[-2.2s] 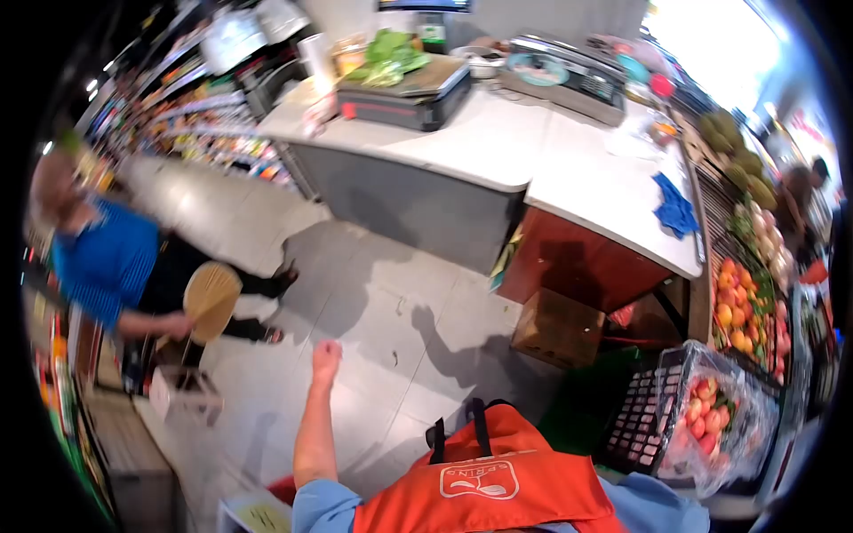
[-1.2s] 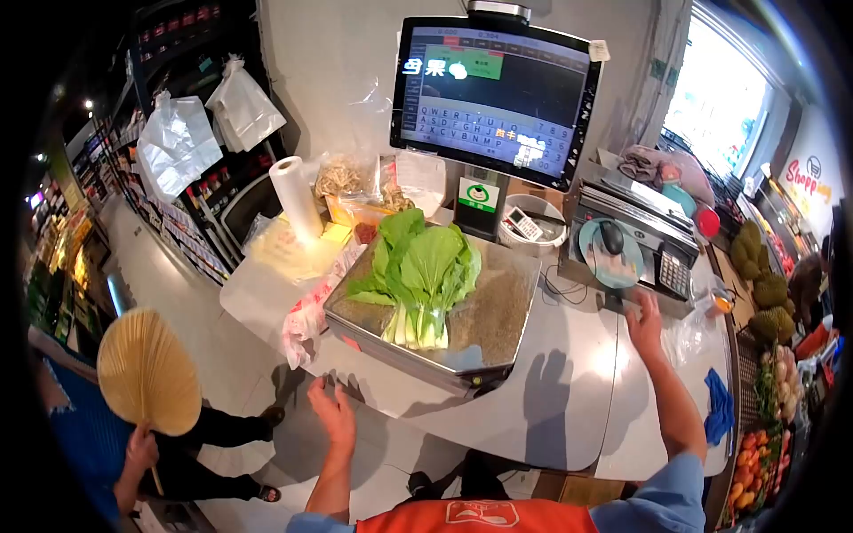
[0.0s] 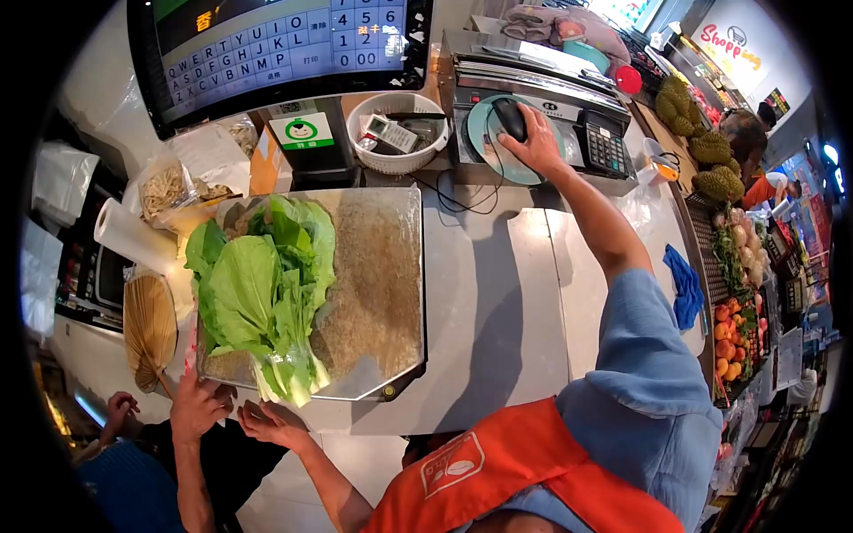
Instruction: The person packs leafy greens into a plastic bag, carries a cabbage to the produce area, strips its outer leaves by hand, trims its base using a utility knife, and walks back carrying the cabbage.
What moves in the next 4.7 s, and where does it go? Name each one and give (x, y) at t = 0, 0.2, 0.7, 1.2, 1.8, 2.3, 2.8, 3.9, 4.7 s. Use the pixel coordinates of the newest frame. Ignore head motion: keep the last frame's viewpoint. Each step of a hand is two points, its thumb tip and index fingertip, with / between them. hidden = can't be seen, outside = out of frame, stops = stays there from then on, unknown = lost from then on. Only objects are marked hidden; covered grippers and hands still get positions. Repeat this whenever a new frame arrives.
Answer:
right hand: (503, 138)/(521, 103) (505, 123)/(522, 91) (502, 127)/(511, 94) (502, 125)/(504, 96) unknown

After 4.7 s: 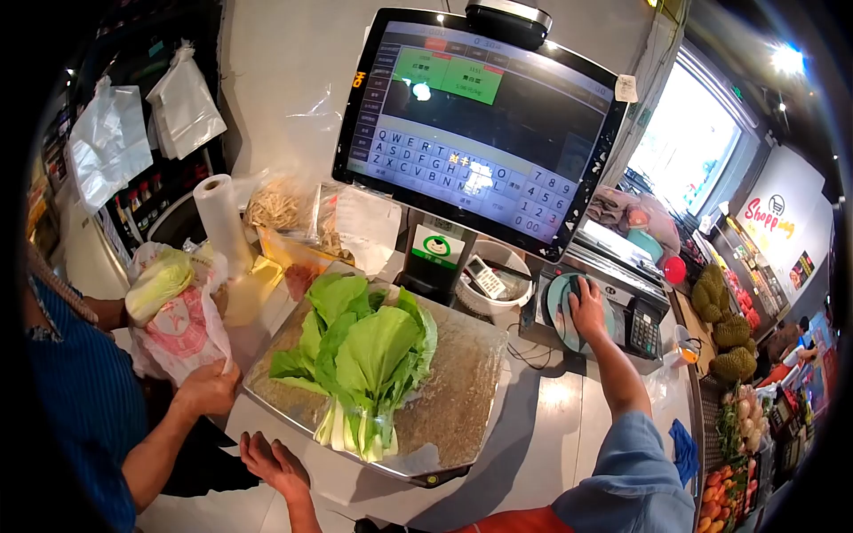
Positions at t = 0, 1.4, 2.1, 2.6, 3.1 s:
left hand: (273, 447)/(257, 437) (274, 442)/(257, 435) (285, 451)/(261, 438) (233, 383)/(230, 382) (197, 278)/(189, 270)
right hand: (573, 296)/(582, 278) (576, 296)/(592, 276) (526, 471)/(527, 454) (509, 478)/(510, 458) (508, 473)/(514, 454)

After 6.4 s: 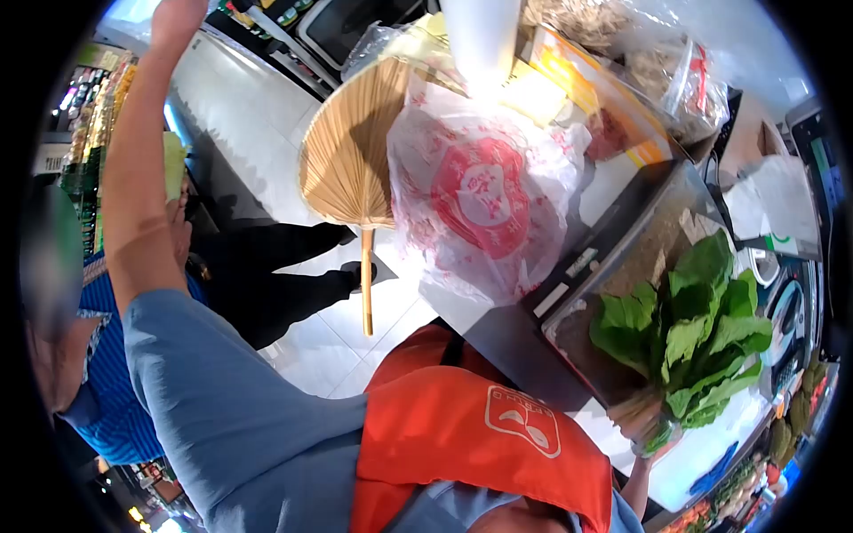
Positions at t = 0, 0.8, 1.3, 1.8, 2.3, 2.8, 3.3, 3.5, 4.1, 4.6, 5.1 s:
clear plastic bag: hidden hidden (292, 159) outside (634, 477) (644, 453) (646, 447) stops
white barcode price sticker: hidden hidden hidden hidden hidden hidden (644, 422) (644, 422) (641, 419) (651, 471) (640, 449)

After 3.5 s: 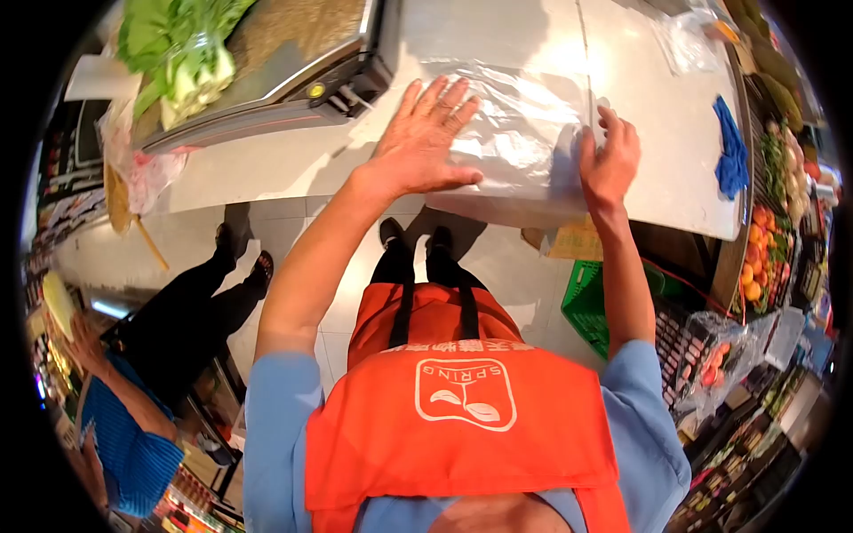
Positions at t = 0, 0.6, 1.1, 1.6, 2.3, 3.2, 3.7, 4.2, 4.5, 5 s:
clear plastic bag: (509, 144) (505, 130) (497, 136) (495, 138) (511, 150) (366, 304) (316, 367) (252, 361) (249, 364) (199, 332)
white barcode price sticker: (352, 100) (358, 103) (529, 151) (502, 151) (500, 150) hidden hidden hidden hidden hidden
left hand: (478, 176)/(476, 102) (469, 173)/(478, 105) (472, 177)/(477, 100) (468, 183)/(477, 100) (470, 184)/(472, 99) (418, 372)/(401, 340) (317, 391)/(315, 385) (262, 392)/(264, 387) (255, 390)/(258, 387) (216, 356)/(220, 354)
right hand: (588, 130)/(597, 110) (373, 114)/(380, 109) (496, 148)/(499, 153) (518, 148)/(534, 149) (519, 236)/(504, 231) (413, 322)/(421, 323) (322, 377)/(331, 379) (259, 364)/(265, 369) (259, 372)/(263, 374) (217, 338)/(221, 341)

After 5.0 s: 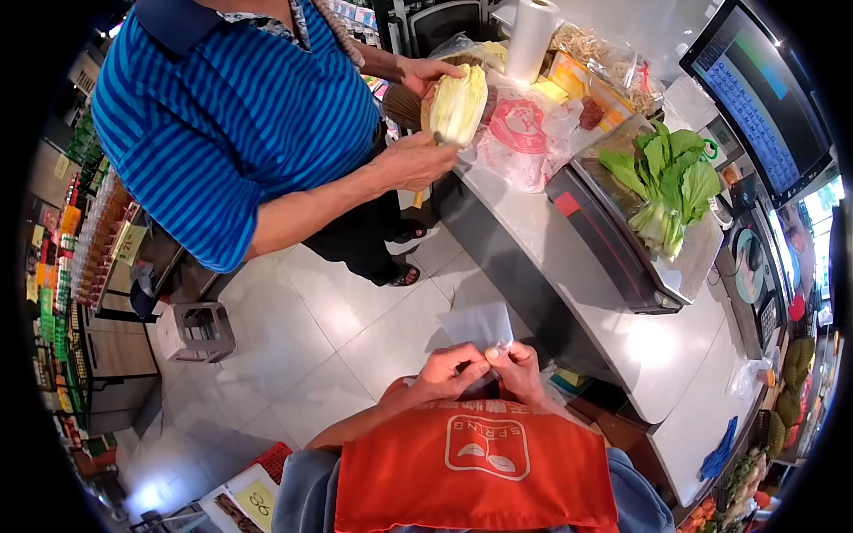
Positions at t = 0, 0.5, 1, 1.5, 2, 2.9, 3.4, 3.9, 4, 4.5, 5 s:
clear plastic bag: (477, 333) (504, 284) (473, 240) (450, 228) (451, 240) (443, 261) (432, 235) (425, 257) (419, 248) (411, 252) (438, 237)
left hand: (485, 366)/(482, 367) (516, 310)/(513, 313) (453, 248)/(452, 251) (431, 241)/(432, 243) (430, 238)/(432, 246) (427, 243)/(427, 249) (380, 229)/(380, 233) (392, 258)/(392, 256) (376, 252)/(378, 250) (351, 247)/(350, 247) (389, 221)/(399, 234)
right hand: (490, 354)/(487, 359) (522, 300)/(523, 311) (482, 255)/(498, 268) (505, 150)/(513, 120) (501, 165)/(505, 138) (459, 271)/(460, 243) (479, 229)/(478, 231) (464, 242)/(462, 243) (463, 233)/(462, 235) (478, 238)/(476, 246) (487, 273)/(486, 258)

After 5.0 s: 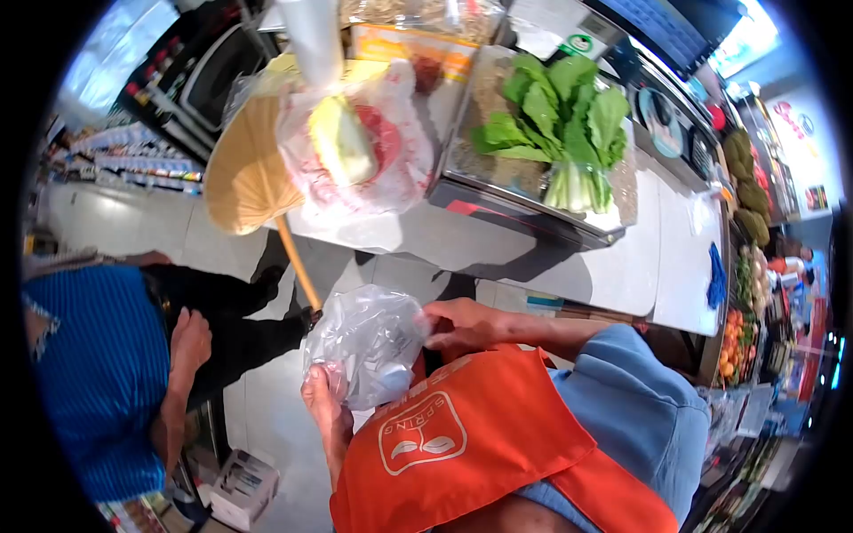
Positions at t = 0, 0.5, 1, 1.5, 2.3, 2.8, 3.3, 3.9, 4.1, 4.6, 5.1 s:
bunch of leafy greens: (560, 131) (557, 123) (552, 128) (564, 192) (482, 306) (434, 408) (433, 430) (475, 449) (480, 450) (486, 419) (468, 415)
clear plastic bag: (365, 344) (397, 312) (375, 337) (428, 392) (477, 421) (448, 456) (444, 469) (472, 487) (480, 485) (484, 464) (509, 449)
left hand: (315, 365)/(331, 364) (365, 334)/(391, 332) (333, 357)/(363, 340) (465, 369)/(453, 342) (523, 429)/(510, 401) (404, 445)/(430, 441) (402, 452)/(411, 448) (438, 472)/(442, 466) (445, 472)/(447, 455) (437, 447)/(440, 425) (488, 457)/(449, 424)
right hand: (431, 344)/(418, 323) (575, 174)/(613, 134) (586, 174)/(608, 135) (615, 233)/(571, 208) (533, 341)/(474, 325) (479, 421)/(430, 414) (497, 454)/(453, 442) (534, 473)/(495, 462) (540, 473)/(504, 464) (546, 440)/(502, 429) (519, 443)/(486, 405)

